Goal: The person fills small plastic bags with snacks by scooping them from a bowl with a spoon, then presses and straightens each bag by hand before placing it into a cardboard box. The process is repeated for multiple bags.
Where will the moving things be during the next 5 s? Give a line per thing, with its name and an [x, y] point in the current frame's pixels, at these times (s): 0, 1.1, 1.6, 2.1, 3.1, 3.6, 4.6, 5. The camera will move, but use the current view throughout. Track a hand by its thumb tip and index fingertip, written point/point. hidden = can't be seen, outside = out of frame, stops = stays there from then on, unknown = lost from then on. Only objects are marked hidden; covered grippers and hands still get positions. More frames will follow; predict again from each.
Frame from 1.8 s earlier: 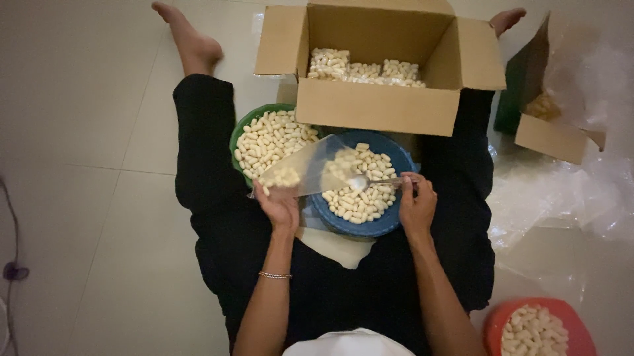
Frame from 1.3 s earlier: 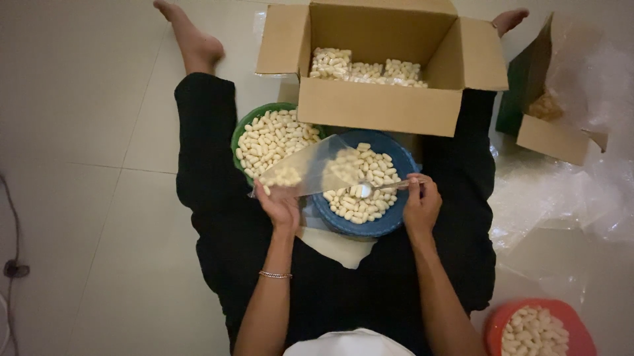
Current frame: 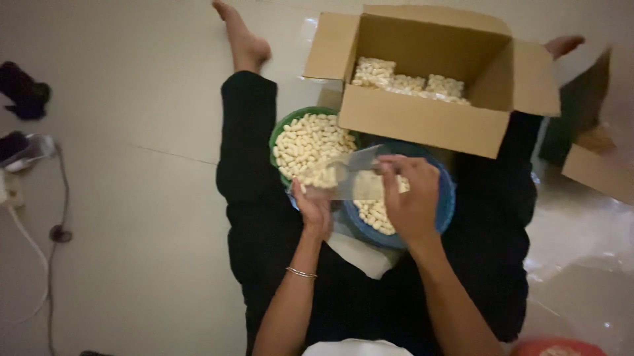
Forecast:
clear plastic snack bag: [339, 178] [326, 172] [328, 169] [331, 172] [343, 178] stops
metal spoon: [364, 166] [405, 172] [399, 189] [405, 194] [456, 179] [403, 176] [402, 205] [432, 181]
right hand: [381, 164]/[378, 166] [432, 183]/[429, 177] [423, 187]/[416, 184] [432, 189]/[424, 192] [499, 176]/[493, 170] [432, 173]/[425, 172] [434, 199]/[426, 200] [454, 196]/[451, 191]

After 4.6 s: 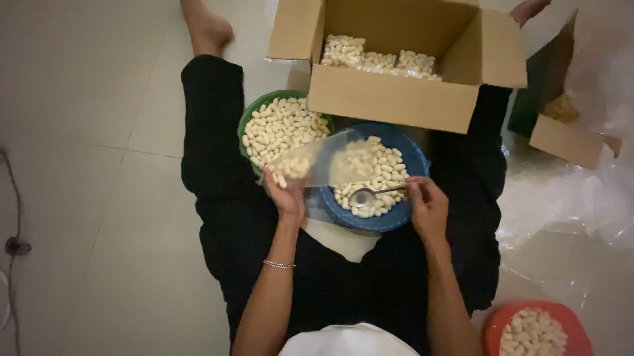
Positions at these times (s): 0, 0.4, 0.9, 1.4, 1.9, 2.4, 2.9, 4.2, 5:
metal spoon: [382, 191] [411, 164] [395, 180] [394, 185] [419, 183] [416, 152] [334, 152] [395, 178] [430, 153]
right hand: [413, 183]/[406, 184] [433, 179]/[430, 174] [421, 181]/[414, 178] [421, 182]/[413, 183] [454, 176]/[446, 174] [460, 142]/[454, 140] [376, 155]/[374, 155] [429, 177]/[421, 175] [478, 149]/[473, 143]

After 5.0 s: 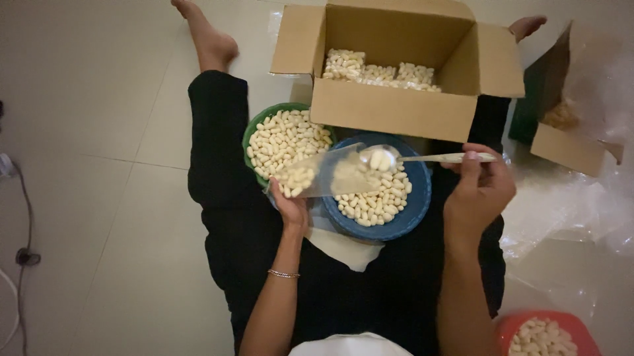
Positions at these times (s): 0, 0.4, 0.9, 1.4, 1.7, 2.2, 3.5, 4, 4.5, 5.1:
clear plastic snack bag: [322, 174] [322, 174] [322, 174] [304, 164] [304, 166] [312, 170] [321, 174] stops
metal spoon: [426, 158] [405, 160] [397, 158] [341, 157] [419, 156] [393, 183] [396, 152] [363, 156] [416, 183] [391, 194]
left hand: [271, 178]/[281, 164] [270, 173]/[278, 163] [268, 176]/[276, 165] [258, 179]/[282, 165] [259, 181]/[273, 166] [259, 175]/[271, 162] stops
right hand: [472, 154]/[467, 148] [445, 152]/[436, 149] [438, 150]/[430, 146] [386, 176]/[370, 175] [455, 160]/[445, 165] [417, 180]/[414, 179] [434, 136]/[421, 137] [389, 161]/[384, 161] [444, 181]/[437, 180] [415, 191]/[409, 191]

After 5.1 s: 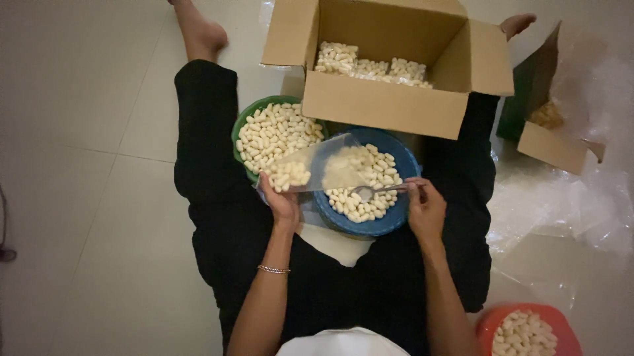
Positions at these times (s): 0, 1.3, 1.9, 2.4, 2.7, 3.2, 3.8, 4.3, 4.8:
metal spoon: [386, 188] [398, 144] [384, 145] [400, 163] [395, 176] [398, 181] [415, 144] [432, 143] [347, 151]
right hand: [410, 185]/[404, 185] [435, 125]/[427, 124] [430, 156]/[421, 151] [426, 168]/[422, 165] [420, 173]/[414, 173] [429, 174]/[422, 173] [456, 127]/[450, 126] [476, 132]/[471, 126] [370, 139]/[365, 134]

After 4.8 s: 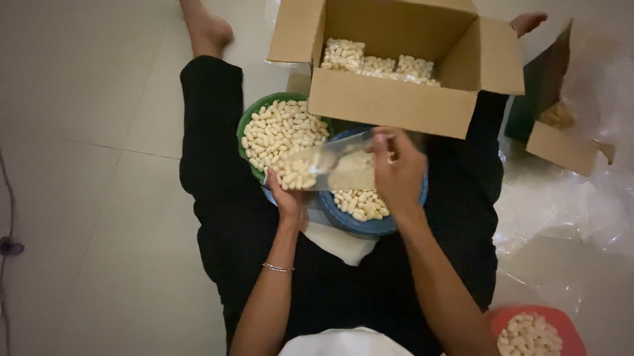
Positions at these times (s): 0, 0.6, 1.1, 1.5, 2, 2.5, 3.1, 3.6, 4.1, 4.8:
clear plastic snack bag: [324, 165] [320, 167] [313, 163] [305, 164] [315, 167] [317, 170] [323, 172] [323, 173] [304, 161] [305, 163]
metal spoon: [353, 149] [417, 160] [416, 182] [388, 199] [398, 199] [407, 191] [450, 163] [392, 150] [415, 140] [385, 189]
left hand: [265, 167]/[274, 156] [260, 166]/[271, 154] [252, 171]/[265, 157] [251, 173]/[268, 154] [253, 170]/[268, 156] [256, 170]/[268, 156] [267, 172]/[278, 155] [260, 164]/[273, 152] [251, 171]/[268, 155] [251, 172]/[267, 156]
right hand: [377, 137]/[371, 133] [463, 160]/[456, 161] [456, 183]/[450, 186] [413, 193]/[409, 193] [426, 191]/[421, 190] [438, 189]/[431, 184] [492, 157]/[486, 152] [424, 135]/[418, 139] [469, 155]/[464, 147] [412, 182]/[408, 181]

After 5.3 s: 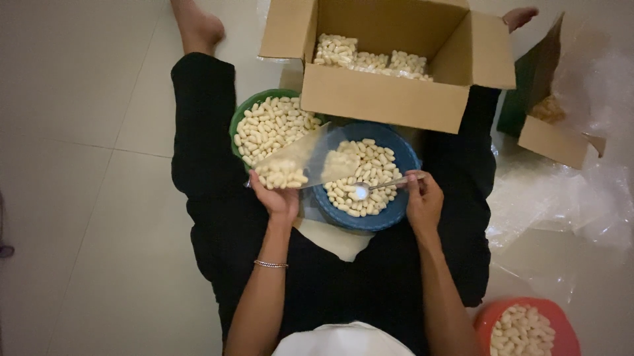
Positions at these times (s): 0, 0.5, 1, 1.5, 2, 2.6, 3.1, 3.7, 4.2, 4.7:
clear plastic snack bag: [302, 161] [312, 165] [314, 167] [309, 160] [326, 162] [325, 156] [322, 166] [304, 158] stops
metal spoon: [384, 184] [432, 161] [383, 142] [324, 140] [336, 139] [335, 133] [342, 142] [393, 160] [385, 172] [377, 176]
left hand: [246, 169]/[262, 154] [248, 167]/[263, 152] [249, 169]/[265, 156] [246, 165]/[270, 147] [267, 170]/[276, 157] [272, 171]/[294, 158] [280, 174]/[293, 159] [256, 161]/[286, 159] [257, 167]/[271, 157] [261, 165]/[275, 157]
right hand: [410, 176]/[403, 175] [468, 152]/[462, 149] [420, 122]/[411, 126] [350, 139]/[340, 137] [368, 131]/[359, 127] [370, 132]/[359, 129] [373, 134]/[367, 130] [421, 170]/[417, 164] [415, 171]/[411, 168] [400, 173]/[397, 174]

